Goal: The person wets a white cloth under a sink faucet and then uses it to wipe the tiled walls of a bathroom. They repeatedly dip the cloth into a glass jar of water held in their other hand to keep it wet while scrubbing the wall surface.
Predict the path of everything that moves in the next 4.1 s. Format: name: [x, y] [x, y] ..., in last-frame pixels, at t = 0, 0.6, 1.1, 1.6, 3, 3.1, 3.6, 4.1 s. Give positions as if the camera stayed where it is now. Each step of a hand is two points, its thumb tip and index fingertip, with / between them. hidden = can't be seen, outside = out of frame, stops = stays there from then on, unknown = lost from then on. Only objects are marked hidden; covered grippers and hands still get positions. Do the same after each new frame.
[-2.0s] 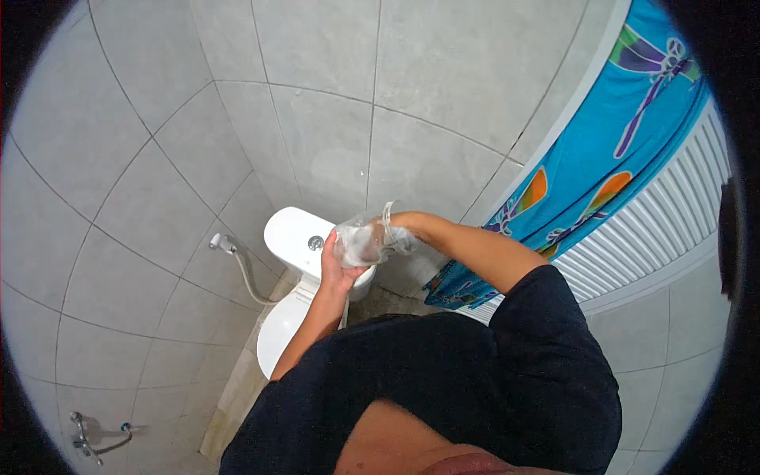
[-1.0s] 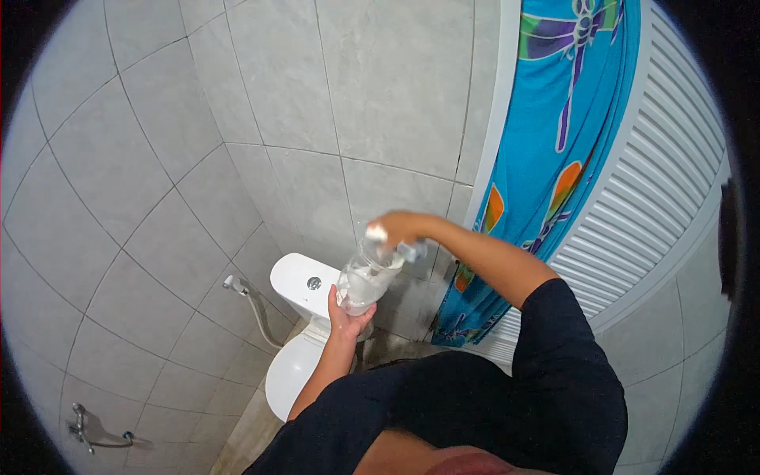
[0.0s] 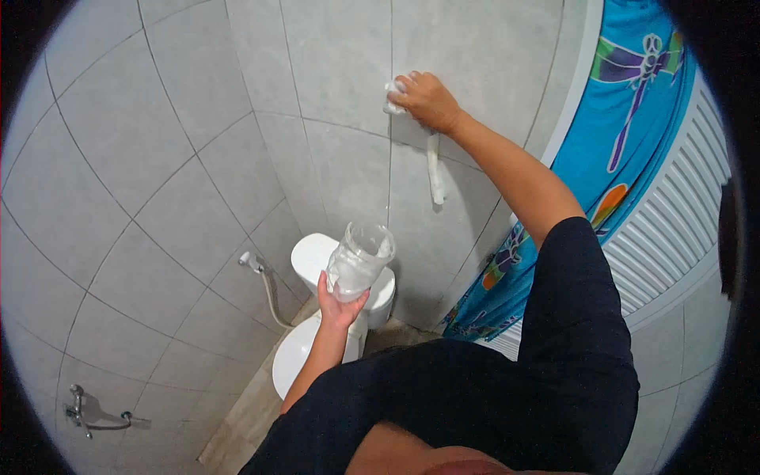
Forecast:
clear jar with soapy foam: [359, 260] [336, 237] [283, 264] [301, 261] [310, 248] stops
white and grey cloth: [400, 99] [380, 159] [366, 240] [369, 284] [414, 150] [443, 141] [479, 90] [557, 19]
left hand: [321, 273]/[347, 266] [312, 259]/[340, 246] [269, 286]/[290, 272] [285, 276]/[301, 273] [296, 277]/[308, 280] [287, 285]/[299, 288] [275, 316]/[287, 319] [276, 326]/[288, 327]
right hand: [407, 96]/[397, 91] [370, 151]/[375, 142] [357, 246]/[365, 233] [369, 287]/[368, 274] [414, 157]/[404, 142] [441, 146]/[431, 126] [483, 103]/[480, 83] outside

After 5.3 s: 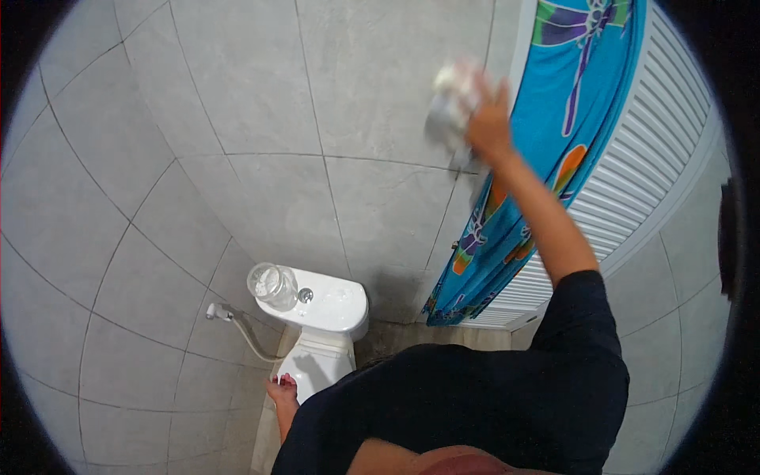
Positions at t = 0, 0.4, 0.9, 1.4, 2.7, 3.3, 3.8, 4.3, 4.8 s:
white and grey cloth: [455, 103] [433, 122] [329, 24] [310, 172] [260, 163] [236, 175] [233, 171] [225, 213] [207, 212]
left hand: [263, 378]/[275, 376] [272, 378]/[284, 376] [264, 382]/[275, 379] [240, 354]/[253, 351] [262, 152]/[262, 163] [244, 163]/[235, 177] [241, 163]/[228, 176] [231, 197]/[225, 210] [216, 203]/[221, 208]
right hand: [458, 112]/[457, 86] [434, 133]/[428, 111] [332, 30]/[318, 10] [321, 176]/[307, 164] [412, 204]/[410, 196] [423, 200]/[420, 194] [426, 195]/[426, 190] [428, 195]/[431, 190] [432, 198]/[433, 192]

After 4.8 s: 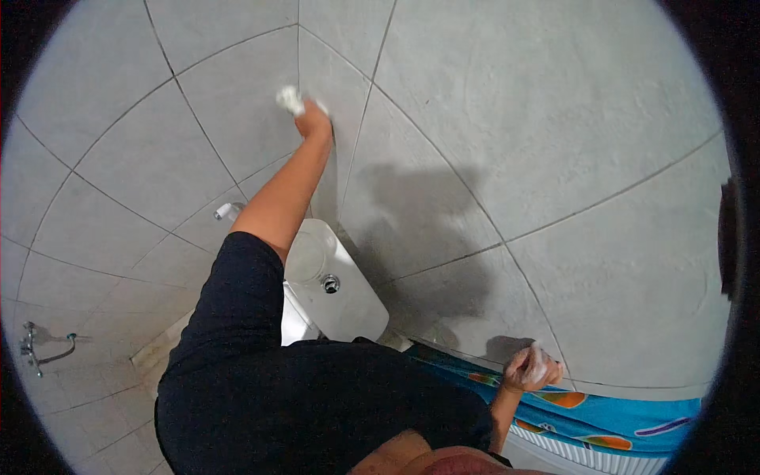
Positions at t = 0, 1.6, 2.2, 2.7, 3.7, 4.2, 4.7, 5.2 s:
white and grey cloth: [296, 102] [312, 146] [321, 40] [340, 197] [401, 270] [411, 311] [438, 208] [419, 196]
left hand: [313, 101]/[316, 108] [330, 141]/[334, 152] [342, 55]/[334, 57] [356, 184]/[357, 183] [408, 285]/[387, 277] [410, 295]/[407, 278] [441, 210]/[430, 203] [432, 209]/[416, 196]
right hand: [530, 351]/[536, 344] [528, 348]/[533, 343] [528, 349]/[529, 347] [526, 351]/[530, 345] [512, 340]/[518, 332] [400, 324]/[422, 288] [513, 346]/[524, 337] [525, 350]/[529, 345]

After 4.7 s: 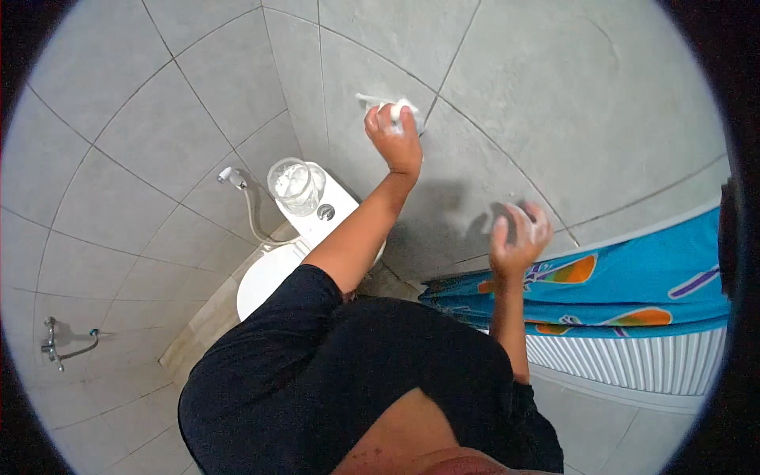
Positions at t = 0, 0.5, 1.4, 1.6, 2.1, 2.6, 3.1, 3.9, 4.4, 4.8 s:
white and grey cloth: [395, 112] [378, 107] [365, 190] [377, 161] [392, 206] [399, 153] [485, 162] [519, 161] [431, 245] [477, 238]
left hand: [398, 112]/[388, 110] [391, 114]/[376, 107] [367, 176]/[372, 179] [391, 162]/[378, 158] [393, 187]/[390, 188] [419, 164]/[400, 149] [505, 193]/[478, 157] [532, 212]/[527, 177] [446, 244]/[429, 231] [487, 224]/[472, 217]
right hand: [499, 220]/[506, 207] [515, 227]/[517, 221] [513, 229]/[515, 222] [508, 228]/[513, 220] [493, 229]/[499, 223] [459, 275]/[461, 268] [467, 299]/[466, 294] [475, 312]/[473, 307] [473, 329]/[472, 325] [480, 321]/[479, 318]

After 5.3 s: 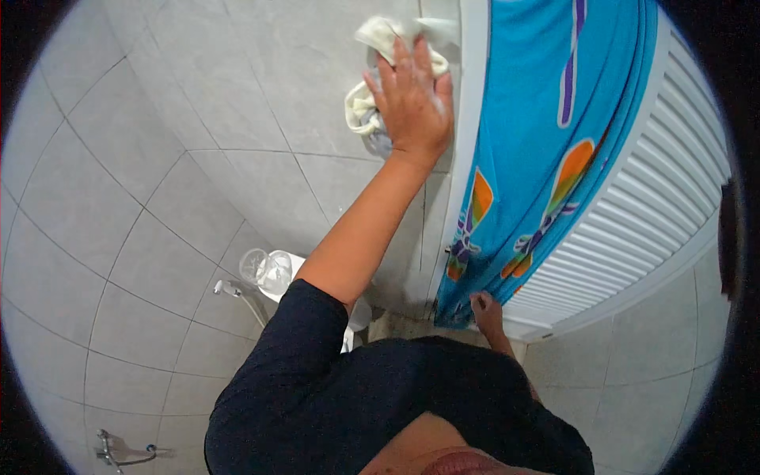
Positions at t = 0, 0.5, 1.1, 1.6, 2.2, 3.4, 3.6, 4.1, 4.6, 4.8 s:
white and grey cloth: [386, 77] [394, 88] [369, 151] [346, 121] [275, 164] [271, 158] [224, 155] [218, 151] [216, 134] [183, 94]
left hand: [448, 91]/[421, 52] [447, 100]/[443, 66] [395, 157]/[392, 137] [380, 129]/[373, 107] [303, 156]/[282, 150] [288, 153]/[267, 146] [239, 142]/[223, 143] [228, 141]/[215, 138] [237, 126]/[219, 118] [200, 87]/[186, 78]
right hand: [473, 298]/[473, 297] [462, 293]/[461, 293] [457, 293]/[457, 293] [433, 270]/[432, 269] [400, 202]/[400, 197] [413, 198]/[416, 196] stops

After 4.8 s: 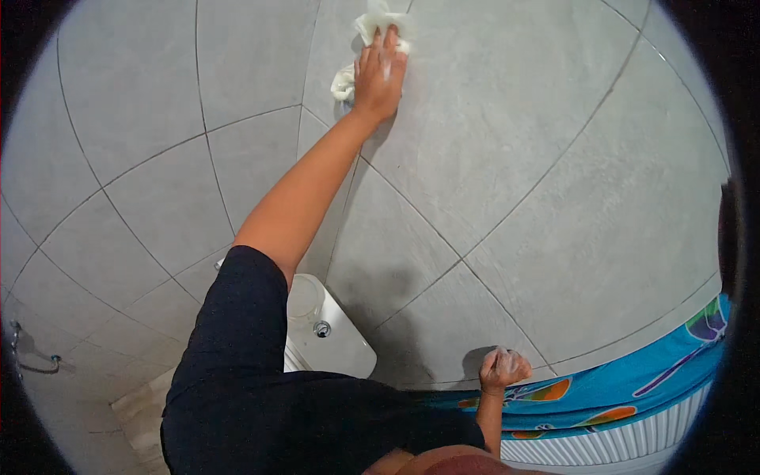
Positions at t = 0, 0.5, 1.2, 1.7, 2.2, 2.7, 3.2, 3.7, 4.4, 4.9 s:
white and grey cloth: [373, 51] [402, 29] outside outside [596, 12] [706, 159] [713, 164] [641, 273] [597, 215] [541, 276]
left hand: [403, 66]/[392, 38] [440, 48]/[431, 16] outside outside [646, 58]/[636, 16] unknown
right hand: [496, 351]/[500, 351] [494, 349]/[497, 349] [488, 347]/[492, 348] [486, 347]/[490, 350] [483, 348]/[488, 352] [478, 348]/[484, 353] [475, 353]/[481, 356] [473, 354]/[479, 357] [477, 353]/[482, 356] [476, 351]/[483, 351]

